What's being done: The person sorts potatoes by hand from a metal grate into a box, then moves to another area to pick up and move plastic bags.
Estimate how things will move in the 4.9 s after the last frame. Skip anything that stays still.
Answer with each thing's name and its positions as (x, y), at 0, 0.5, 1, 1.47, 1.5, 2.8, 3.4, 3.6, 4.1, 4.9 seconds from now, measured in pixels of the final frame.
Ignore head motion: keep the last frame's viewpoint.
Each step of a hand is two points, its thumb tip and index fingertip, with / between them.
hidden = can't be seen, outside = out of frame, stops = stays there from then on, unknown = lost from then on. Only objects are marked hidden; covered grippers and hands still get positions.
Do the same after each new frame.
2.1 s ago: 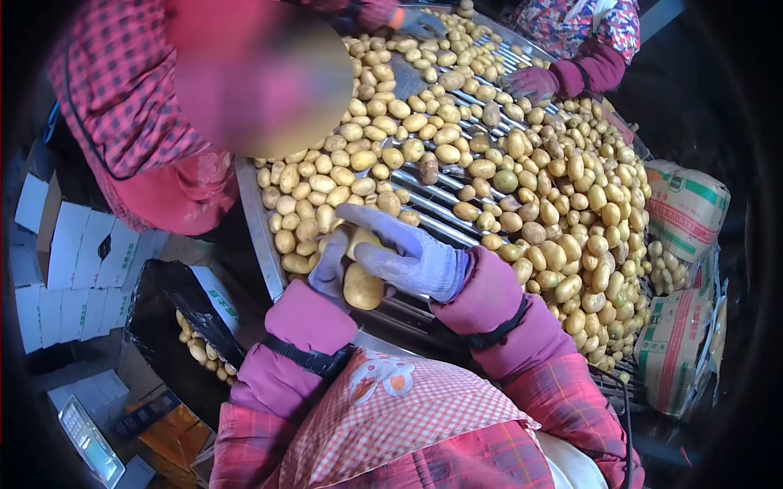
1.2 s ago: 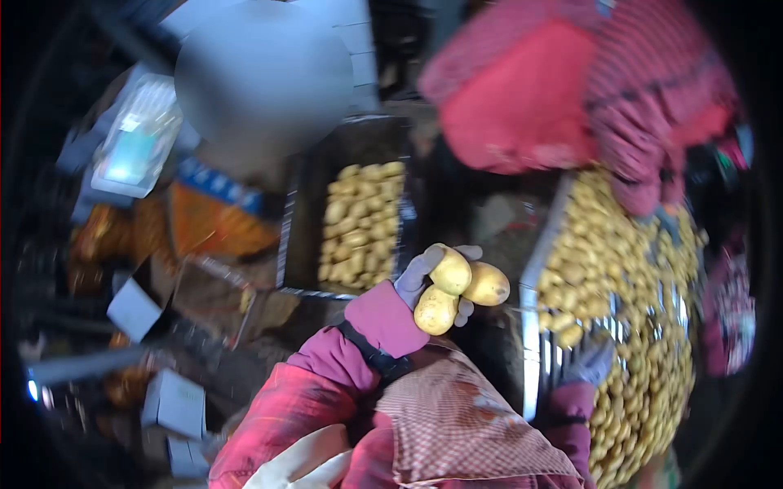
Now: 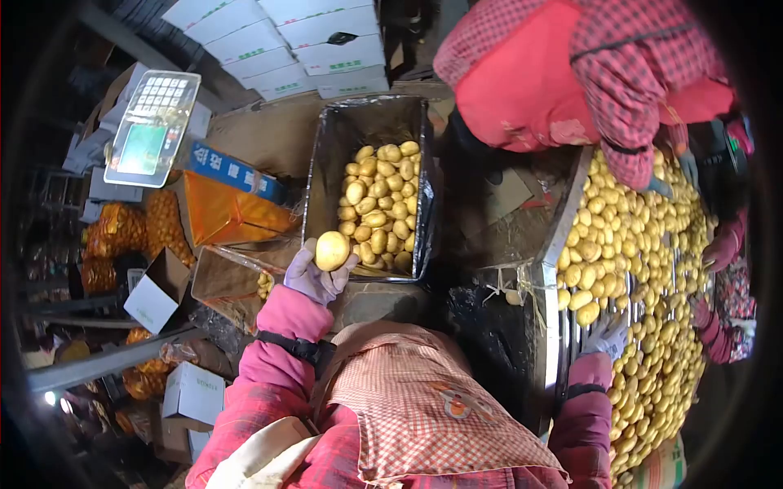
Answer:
handful of yellow and greenish potatoes: hidden hidden hidden hidden hidden (584, 301) (581, 301) (583, 301) (580, 298) (614, 301)
left hand: (305, 241)/(327, 236) (219, 210)/(240, 210) (571, 285)/(587, 263) (570, 288)/(587, 268) (570, 288)/(587, 269) (578, 318)/(593, 288) (577, 318)/(592, 287) (580, 317)/(594, 287) (577, 316)/(591, 282) (609, 254)/(615, 284)
right hand: (607, 314)/(627, 308) (604, 312)/(622, 304) (605, 316)/(626, 309) (610, 314)/(628, 303) (600, 316)/(618, 303) (616, 367)/(626, 363) (600, 352)/(601, 345) (624, 359)/(630, 358) (600, 361)/(617, 346) (623, 331)/(637, 310)

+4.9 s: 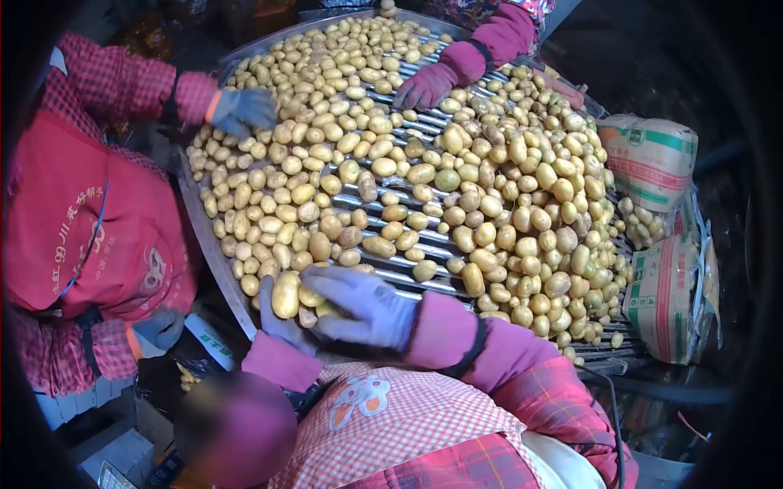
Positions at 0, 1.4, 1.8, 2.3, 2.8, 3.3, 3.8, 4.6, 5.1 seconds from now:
handful of yellow and greenish potatoes: (303, 300) (326, 297) (321, 308) (256, 388) (222, 470) outside hidden hidden hidden
left hand: (259, 275)/(307, 263) (338, 257)/(329, 227) (283, 285)/(314, 263) (229, 364)/(263, 352) (212, 485)/(205, 453) outside (190, 437)/(197, 421) (323, 301)/(332, 248) (335, 208)/(332, 165)
right hand: (332, 316)/(320, 281) (345, 185)/(329, 164) (313, 245)/(303, 208) (246, 377)/(223, 355) (220, 456)/(200, 441) outside/(193, 486) (327, 295)/(329, 270) (344, 289)/(361, 268) (401, 270)/(414, 244)

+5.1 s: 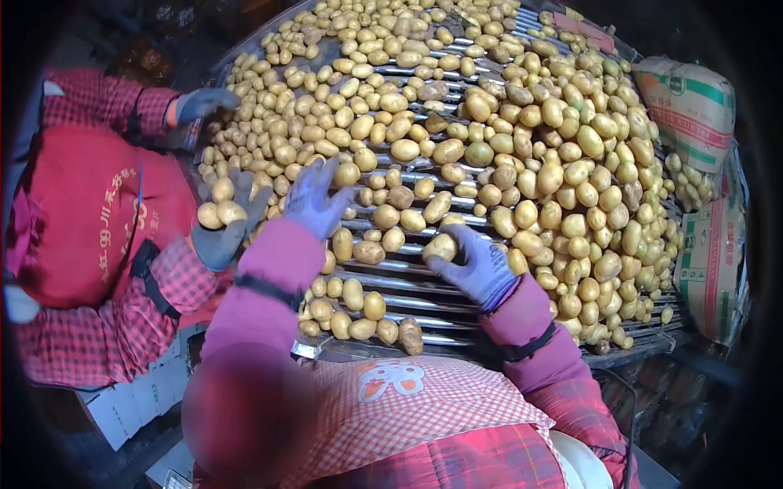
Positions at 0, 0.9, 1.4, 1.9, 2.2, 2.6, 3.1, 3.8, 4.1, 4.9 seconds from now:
pale yellow potato: (440, 248) (443, 228) (445, 225) (446, 226) (444, 225) (440, 224) (438, 223) (437, 221) (435, 219) (391, 273)
left hand: (354, 205)/(343, 159) (351, 262)/(326, 223) (359, 319)/(347, 286) (358, 318)/(345, 287) (354, 313)/(338, 282) (317, 229)/(298, 194) (298, 272)/(282, 246) (355, 321)/(341, 287) (428, 352)/(435, 324) (345, 281)/(368, 274)
right hand: (431, 266)/(446, 233) (443, 223)/(449, 209) (443, 222)/(451, 205) (443, 223)/(450, 206) (441, 222)/(449, 207) (436, 222)/(445, 205) (436, 220)/(441, 204) (435, 217)/(440, 206) (430, 216)/(434, 211) (400, 270)/(396, 254)

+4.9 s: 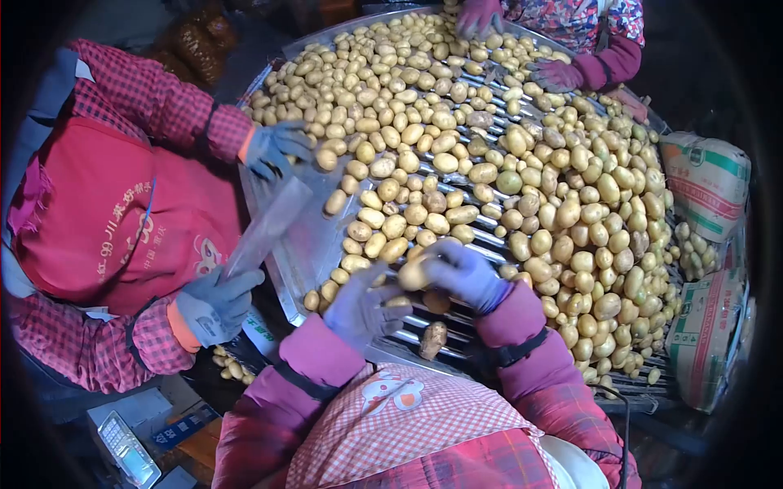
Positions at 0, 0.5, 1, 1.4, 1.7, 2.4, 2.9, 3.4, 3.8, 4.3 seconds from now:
pale yellow potato: (416, 273) (321, 338) (322, 335) (324, 334) (325, 335) (328, 339) (330, 337) (329, 334) (313, 338) (344, 342)
brown blemished potato: (433, 340) (433, 340) (433, 340) (373, 281) (378, 294) stops
left hand: (373, 270)/(390, 270) (297, 309)/(332, 320) (292, 312)/(334, 307) (295, 312)/(337, 310) (298, 313)/(341, 313) (296, 317)/(343, 313) (300, 317)/(346, 313) (299, 313)/(343, 309) (275, 316)/(312, 311) (324, 323)/(333, 300)
right hand: (426, 270)/(423, 257) (421, 313)/(424, 252) (436, 313)/(433, 308) (398, 295)/(394, 284) (391, 262)/(381, 240) (321, 255)/(316, 238) (350, 227)/(347, 199) (359, 251)/(349, 226) (387, 285)/(370, 267) (361, 284)/(353, 252)

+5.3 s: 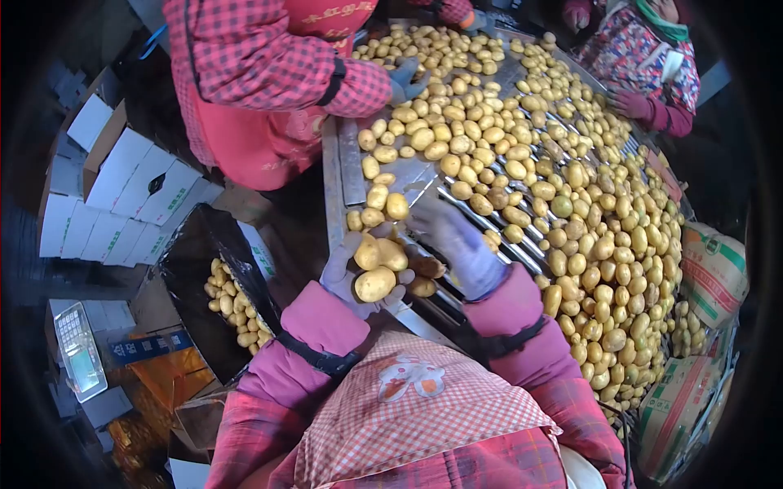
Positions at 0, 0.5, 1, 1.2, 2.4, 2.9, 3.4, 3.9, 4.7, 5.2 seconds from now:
pale yellow potato: (374, 284) (290, 313) (207, 427) (200, 433) hidden hidden hidden hidden hidden hidden
pair of yellow potatoes: (380, 253) (288, 281) (196, 418) hidden hidden hidden hidden hidden hidden hidden
left hand: (355, 232)/(392, 239) (259, 272)/(293, 254) (181, 425)/(188, 415) (198, 440)/(198, 435) (396, 270)/(391, 255) (396, 257)/(390, 245) (399, 260)/(390, 249) (399, 262)/(391, 245) (394, 226)/(395, 209) (404, 205)/(406, 183)
right hand: (436, 224)/(418, 206) (449, 322)/(439, 315) (458, 318)/(451, 302) (459, 316)/(454, 301) (444, 208)/(446, 190) (479, 224)/(480, 207) (465, 212)/(469, 184) (535, 191)/(536, 167) (489, 169)/(495, 159) (487, 166)/(497, 157)

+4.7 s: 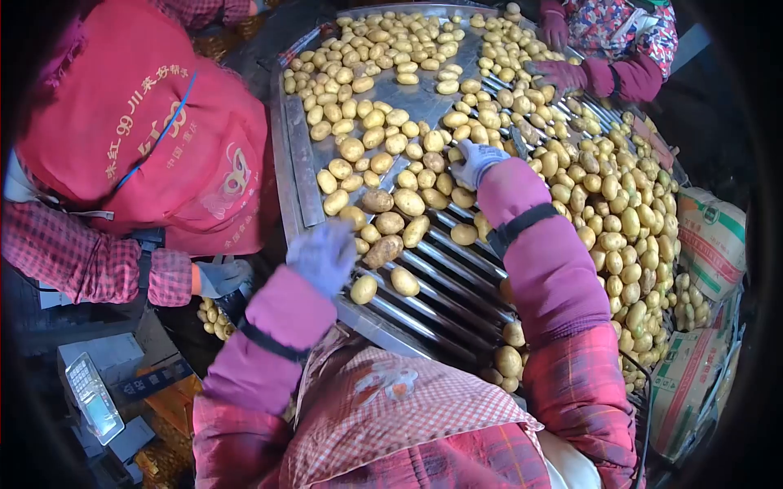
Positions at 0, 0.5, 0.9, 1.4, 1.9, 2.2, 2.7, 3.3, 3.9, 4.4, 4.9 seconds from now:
handful of small yellow potatoes: hidden hidden (376, 262) (379, 276) (384, 275) (381, 278) (391, 286) (395, 288) (389, 288) (382, 291) (379, 280)
greenish potato: hidden hidden (527, 191) (481, 178) (441, 210) (403, 240) (392, 260) (396, 261) (383, 267) (373, 269) (368, 262)
left hand: (352, 246)/(352, 228) (356, 228)/(359, 199) (351, 221)/(386, 221) (372, 246)/(400, 256) (365, 234)/(403, 248) (360, 229)/(402, 240) (387, 250)/(408, 270) (402, 268)/(410, 271) (370, 243)/(410, 257) (357, 236)/(402, 244) (363, 233)/(400, 238)
right hand: (455, 165)/(462, 152) (452, 162)/(464, 149) (391, 280)/(387, 245) (478, 218)/(488, 208) (462, 196)/(463, 163) (399, 274)/(387, 230) (488, 162)/(494, 138) (562, 175)/(574, 153) (469, 174)/(469, 167) (473, 172)/(473, 166) (470, 214)/(463, 190)

